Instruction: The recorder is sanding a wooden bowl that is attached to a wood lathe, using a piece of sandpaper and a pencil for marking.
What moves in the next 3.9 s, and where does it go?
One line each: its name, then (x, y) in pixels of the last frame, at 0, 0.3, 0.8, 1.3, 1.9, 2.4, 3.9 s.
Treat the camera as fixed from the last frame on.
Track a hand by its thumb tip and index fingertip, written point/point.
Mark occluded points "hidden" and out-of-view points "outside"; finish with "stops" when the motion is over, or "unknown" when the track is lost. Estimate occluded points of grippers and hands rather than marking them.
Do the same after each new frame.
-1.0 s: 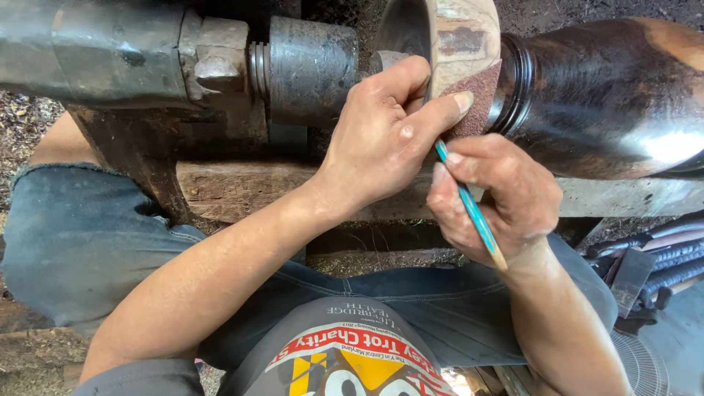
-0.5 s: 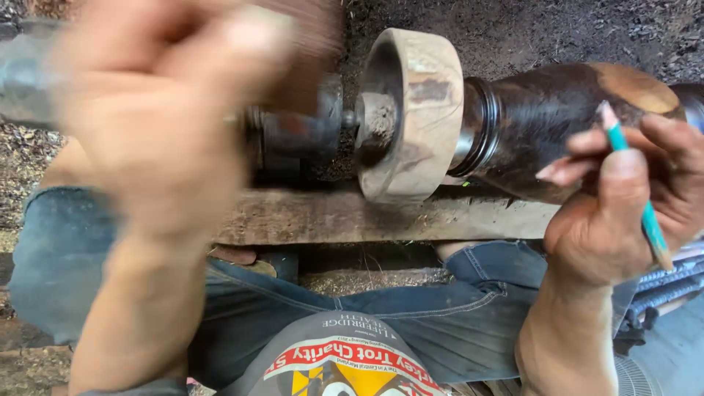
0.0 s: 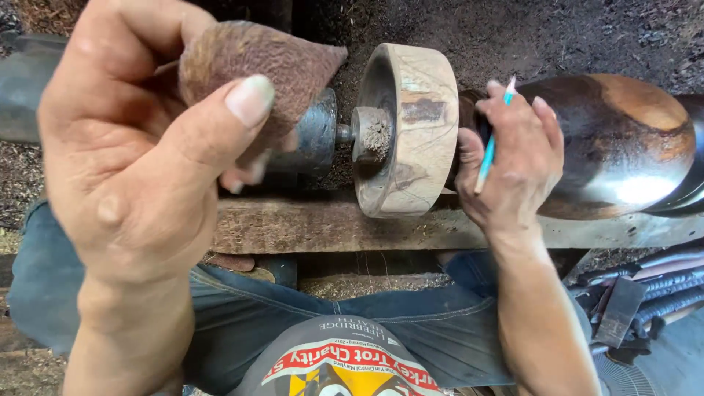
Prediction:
teardrop-shaped brown sandpaper piece: (259, 77) (222, 106) (251, 109) (252, 106) (254, 104) (252, 101) (247, 101)
teal pencil: (494, 137) (522, 166) (450, 250) (435, 242) (436, 244) (467, 239) (474, 233)
left hand: (236, 89)/(213, 80) (232, 117)/(221, 103) (250, 117)/(231, 103) (255, 119)/(240, 103) (259, 116)/(244, 101) (255, 109)/(240, 98) (244, 116)/(238, 137)
right hand: (462, 130)/(486, 109) (489, 151)/(493, 139) (439, 219)/(464, 213) (424, 214)/(438, 212) (422, 216)/(436, 213) (438, 222)/(453, 213) (423, 213)/(447, 214)

